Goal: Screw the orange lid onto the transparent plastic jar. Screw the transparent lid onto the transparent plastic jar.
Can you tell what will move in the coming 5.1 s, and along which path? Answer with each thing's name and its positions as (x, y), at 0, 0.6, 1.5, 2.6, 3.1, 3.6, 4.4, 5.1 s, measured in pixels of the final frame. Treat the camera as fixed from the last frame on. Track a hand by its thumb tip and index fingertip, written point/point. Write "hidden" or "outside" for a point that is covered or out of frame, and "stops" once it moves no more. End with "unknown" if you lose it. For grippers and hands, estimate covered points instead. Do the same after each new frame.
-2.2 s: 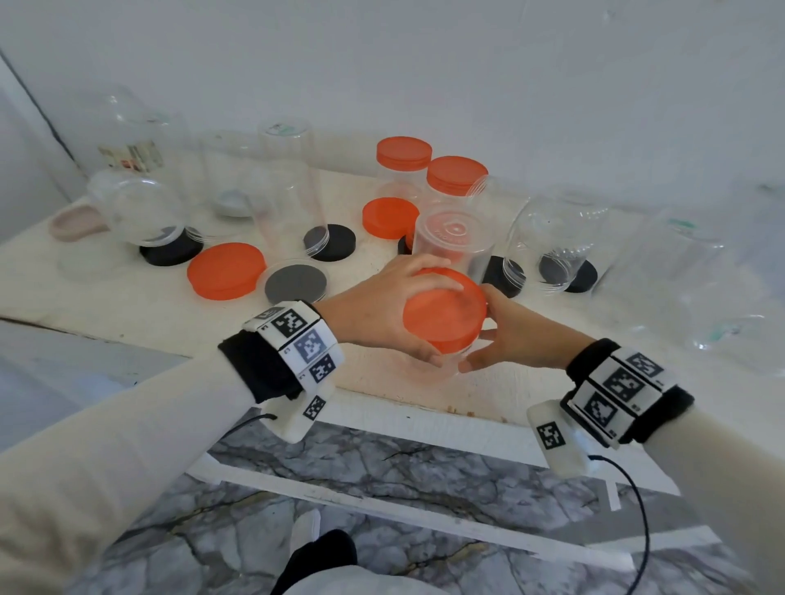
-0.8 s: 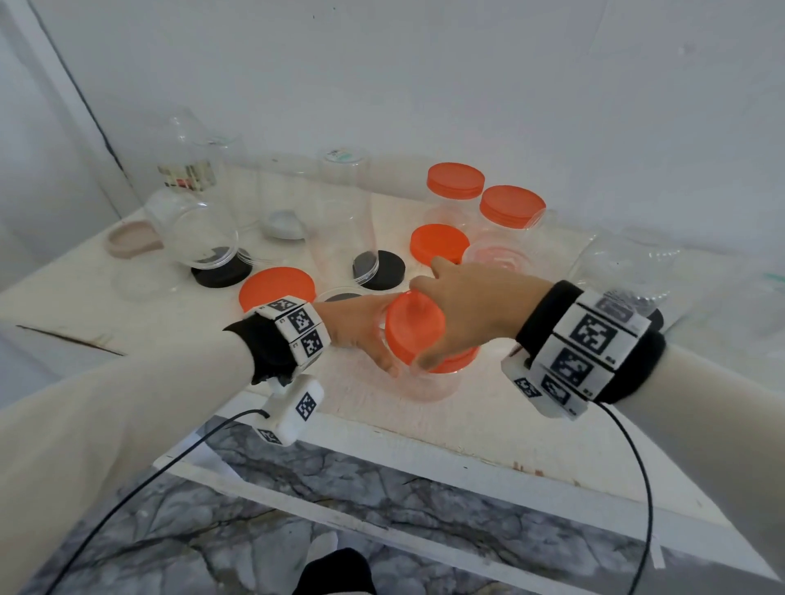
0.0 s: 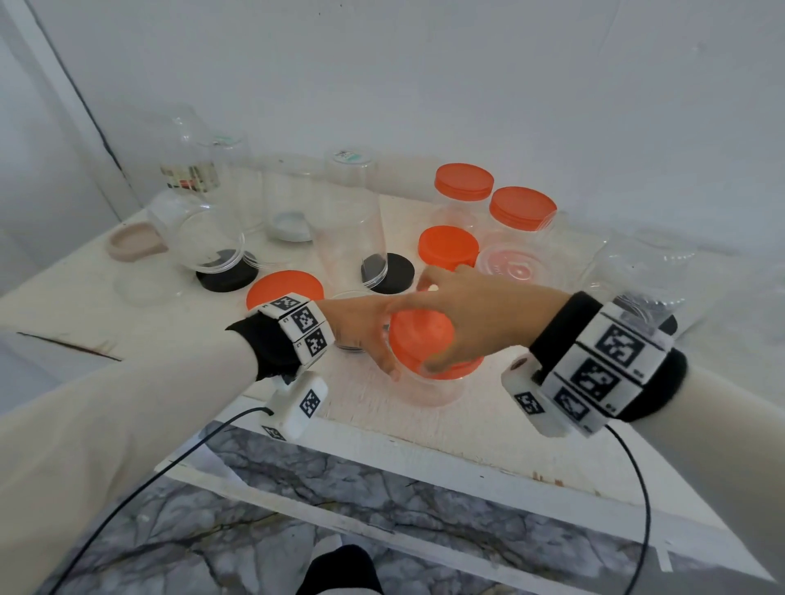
orange lid: (434, 341) (434, 338) (428, 339) (427, 343) (442, 208) (427, 192) (404, 185) (406, 182)
transparent plastic jar: (430, 373) (429, 372) (426, 372) (424, 376) (417, 221) (403, 200) (390, 204) (396, 206)
left hand: (400, 376)/(434, 311) (401, 377)/(432, 312) (403, 379)/(432, 317) (399, 377)/(424, 318) (362, 242)/(350, 198) (342, 248)/(342, 199) (333, 247)/(334, 197) (334, 246)/(335, 197)
right hand: (416, 370)/(385, 309) (401, 357)/(397, 290) (439, 385)/(379, 319) (424, 389)/(380, 301) (418, 252)/(427, 157) (403, 226)/(422, 149) (394, 207)/(395, 171) (404, 202)/(396, 179)

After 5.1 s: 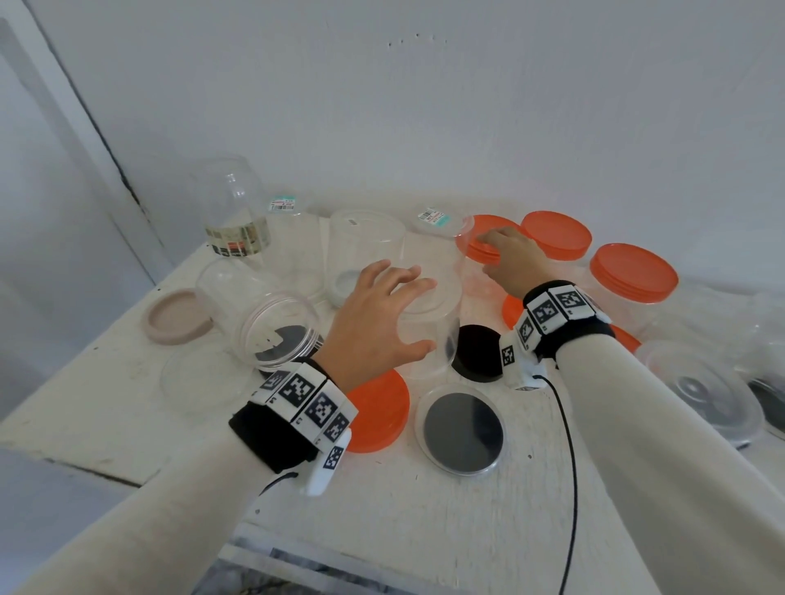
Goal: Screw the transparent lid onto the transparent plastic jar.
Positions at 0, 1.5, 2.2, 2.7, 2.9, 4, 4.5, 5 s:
transparent lid: (460, 431) (466, 432) (515, 384) (551, 352) (566, 348) (702, 423) (702, 425) (676, 426)
tall transparent plastic jar: (695, 391) (678, 420) (673, 419) (651, 409) (659, 407) (698, 484) (719, 498) (676, 486)
left hand: (435, 340)/(432, 275) (464, 492)/(498, 390) (545, 453)/(532, 339) (590, 408)/(564, 305) (590, 396)/(589, 304) (738, 492)/(714, 386) (731, 517)/(669, 339) (692, 501)/(654, 386)
right hand: (490, 264)/(478, 235) (666, 473)/(627, 337) (675, 469)/(708, 380) (655, 464)/(660, 373) (666, 462)/(684, 387) (700, 502)/(704, 421) (775, 491)/(735, 361) (698, 491)/(619, 369)

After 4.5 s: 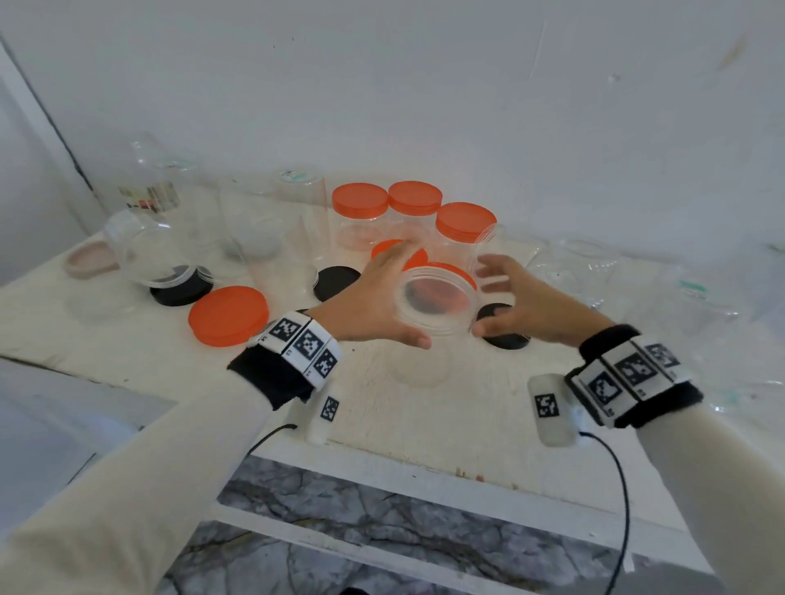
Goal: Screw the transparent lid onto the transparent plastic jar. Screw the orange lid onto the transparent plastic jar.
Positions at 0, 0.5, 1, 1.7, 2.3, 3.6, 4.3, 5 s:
transparent lid: (437, 298) (419, 299) (410, 304) (420, 300) (410, 303) (492, 307) (503, 248) (428, 201)
tall transparent plastic jar: (427, 337) (410, 333) (400, 330) (406, 331) (401, 331) (481, 330) (486, 275) (413, 218)
left hand: (433, 349)/(420, 242) (422, 348)/(432, 286) (411, 348)/(435, 289) (415, 348)/(433, 289) (411, 348)/(433, 291) (439, 312)/(450, 265) (418, 339)/(436, 294) (377, 333)/(384, 290)
right hand: (463, 331)/(474, 260) (419, 337)/(386, 264) (427, 338)/(371, 291) (390, 318)/(390, 262) (416, 341)/(373, 282) (483, 359)/(456, 284) (489, 295)/(476, 220) (413, 238)/(418, 177)

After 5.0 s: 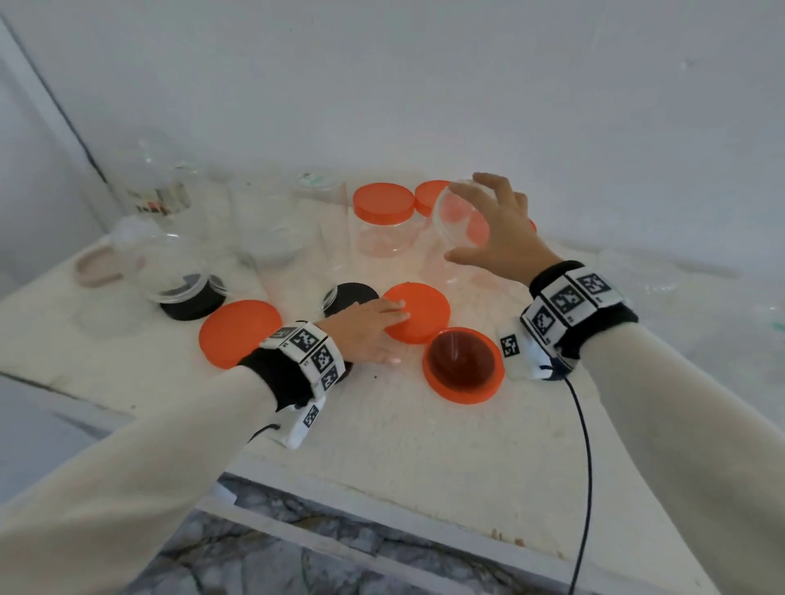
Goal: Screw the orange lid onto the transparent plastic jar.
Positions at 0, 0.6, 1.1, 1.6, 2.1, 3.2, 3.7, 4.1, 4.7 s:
transparent lid: (464, 216) (435, 216) stops
tall transparent plastic jar: (451, 245) (426, 247) (426, 246) (436, 259) stops
orange lid: (464, 364) (464, 364) (464, 364) (464, 364) (469, 363) (442, 271) (418, 300) (448, 356) (511, 419)
transparent plastic jar: hidden hidden hidden (542, 276) (539, 277) (547, 233) (496, 370) (486, 395) (497, 428)
left hand: (401, 358)/(409, 308) (400, 356)/(408, 311) (396, 359)/(407, 311) (432, 353)/(443, 309) (453, 408)/(486, 337) (449, 305)/(433, 231) (432, 321)/(416, 249) (457, 379)/(450, 286) (502, 453)/(511, 352)
right hand: (445, 255)/(452, 185) (426, 248)/(427, 209) (429, 251)/(430, 206) (529, 284)/(545, 229) (529, 303)/(562, 244) (537, 292)/(600, 217) (498, 427)/(525, 343) (500, 461)/(509, 363) (500, 466)/(506, 373)

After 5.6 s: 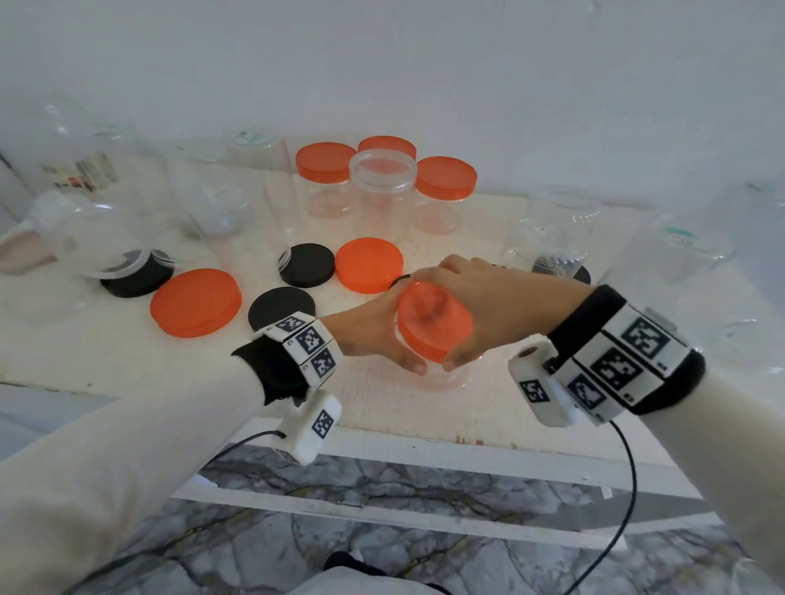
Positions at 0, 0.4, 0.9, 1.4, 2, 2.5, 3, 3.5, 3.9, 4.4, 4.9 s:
orange lid: (437, 320) (439, 326) (444, 323) (444, 323) (439, 326) (440, 327) (442, 326) (441, 328) (440, 329) (440, 330) (478, 217)
transparent plastic jar: (434, 357) (435, 358) (439, 360) (439, 360) (438, 361) (438, 361) (439, 361) (438, 362) (437, 363) (438, 363) (456, 237)
left hand: (432, 375)/(437, 286) (430, 373)/(441, 301) (431, 372)/(444, 303) (427, 373)/(443, 302) (426, 374)/(441, 305) (426, 375)/(445, 300) (425, 376)/(440, 301) (429, 376)/(446, 303) (421, 374)/(444, 306) (424, 376)/(448, 305) (389, 214)/(390, 189)
right hand: (441, 367)/(407, 273) (468, 363)/(392, 295) (404, 350)/(433, 283) (404, 341)/(404, 277) (449, 367)/(386, 310) (440, 367)/(389, 302) (423, 362)/(391, 293) (439, 373)/(387, 298) (442, 377)/(389, 299) (439, 374)/(394, 294) (466, 262)/(457, 173)

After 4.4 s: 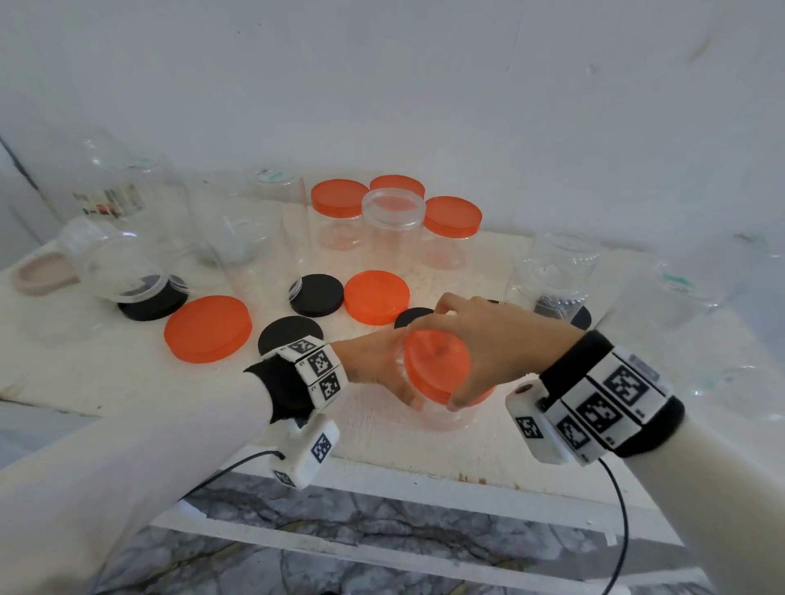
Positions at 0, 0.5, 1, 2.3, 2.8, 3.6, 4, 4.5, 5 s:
orange lid: (445, 366) (483, 258) (462, 258) (459, 251) stops
transparent plastic jar: (443, 397) (463, 277) (450, 274) (452, 280) (458, 285) stops
transparent plastic jar: hidden (533, 302) (533, 302) (533, 302) (533, 302) (531, 309) (511, 319) (505, 338) (473, 343)
left hand: (429, 410)/(453, 340) (398, 251)/(400, 227) (396, 230)/(397, 208) (396, 231)/(400, 211) (395, 230)/(400, 208) (404, 241)/(403, 194) (389, 282)/(396, 256) (370, 329)/(392, 285) (363, 338)/(384, 287)
right hand: (444, 410)/(402, 328) (472, 300)/(465, 217) (451, 291)/(450, 223) (444, 272)/(446, 235) (504, 289)/(521, 240) (517, 340)/(512, 256) (509, 355)/(517, 277) (496, 373)/(521, 302) (473, 384)/(491, 302)

